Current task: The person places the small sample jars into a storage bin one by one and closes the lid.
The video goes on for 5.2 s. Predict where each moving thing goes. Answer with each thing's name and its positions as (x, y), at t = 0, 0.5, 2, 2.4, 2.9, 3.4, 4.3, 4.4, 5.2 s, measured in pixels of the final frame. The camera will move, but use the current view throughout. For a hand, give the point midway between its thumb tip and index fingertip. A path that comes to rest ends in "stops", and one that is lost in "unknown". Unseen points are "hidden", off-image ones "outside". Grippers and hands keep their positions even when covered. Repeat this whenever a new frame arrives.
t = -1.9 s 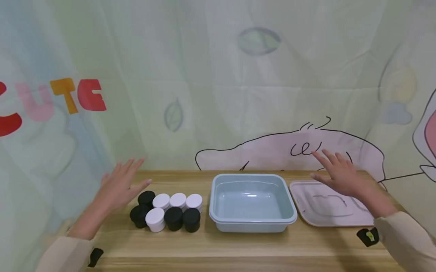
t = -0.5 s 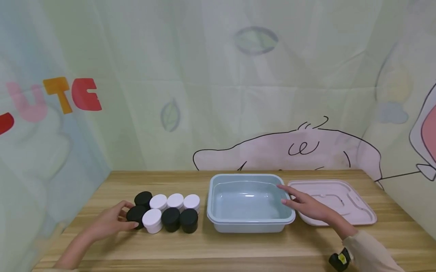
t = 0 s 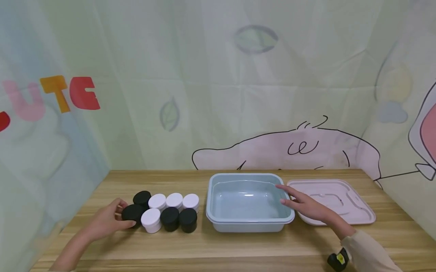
small black jar: (132, 215) (128, 200) (231, 189) (254, 199) (268, 207) (273, 212) stops
left hand: (126, 214) (123, 201) (223, 189) (245, 198) (258, 207) (261, 211) (259, 211) (256, 209) (199, 185)

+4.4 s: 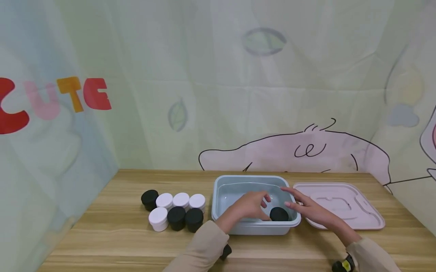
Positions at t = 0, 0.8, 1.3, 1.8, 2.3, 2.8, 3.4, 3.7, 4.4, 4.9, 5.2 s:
small black jar: (149, 199) (149, 199) (149, 199) (149, 199) (149, 199) (150, 198) (143, 185) (154, 178) (196, 175) (227, 182) (241, 191)
left hand: (262, 210) (206, 185) (168, 183) (146, 184) (145, 193) (146, 194) (139, 179) (150, 171) (192, 171) (223, 178) (236, 186)

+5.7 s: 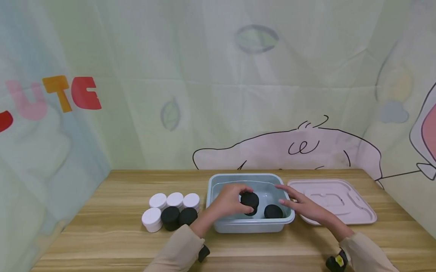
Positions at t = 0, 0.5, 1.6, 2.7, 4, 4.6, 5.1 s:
small black jar: (249, 203) (254, 210) (256, 214) stops
left hand: (244, 200) (249, 208) (249, 212) (198, 192) (149, 209) (148, 214) (147, 210)

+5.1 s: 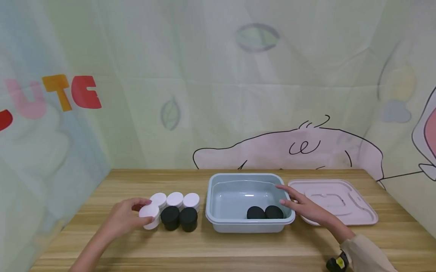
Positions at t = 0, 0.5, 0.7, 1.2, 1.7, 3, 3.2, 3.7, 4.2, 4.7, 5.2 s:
small white jar: (150, 216) (160, 202) (172, 199) (207, 196) (230, 198) (239, 212) stops
left hand: (147, 210) (158, 196) (169, 194) (203, 191) (225, 196) (233, 210) (232, 208) (208, 193) (175, 190) (156, 193) (153, 199)

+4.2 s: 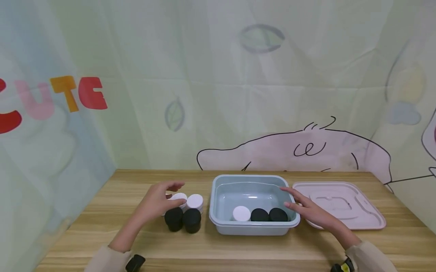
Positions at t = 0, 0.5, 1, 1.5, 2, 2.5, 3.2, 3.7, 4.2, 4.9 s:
small white jar: (161, 202) (161, 202) (162, 204) (162, 204) (158, 192) (174, 185) (212, 186) (225, 198) (225, 203) (224, 207)
left hand: (178, 190) (160, 193) (157, 199) (157, 199) (154, 187) (170, 180) (206, 184) (220, 195) (219, 200) (219, 204)

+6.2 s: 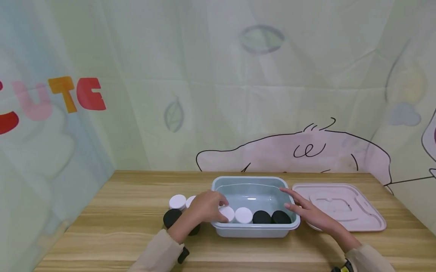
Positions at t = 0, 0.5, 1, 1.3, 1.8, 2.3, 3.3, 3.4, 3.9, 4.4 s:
small black jar: (171, 218) (171, 218) (171, 218) (172, 222) (172, 222) (167, 219) (198, 195) (205, 194) (238, 195) (264, 196)
left hand: (219, 212) (196, 197) (170, 206) (168, 214) (169, 216) (165, 212) (194, 189) (201, 188) (232, 190) (257, 190)

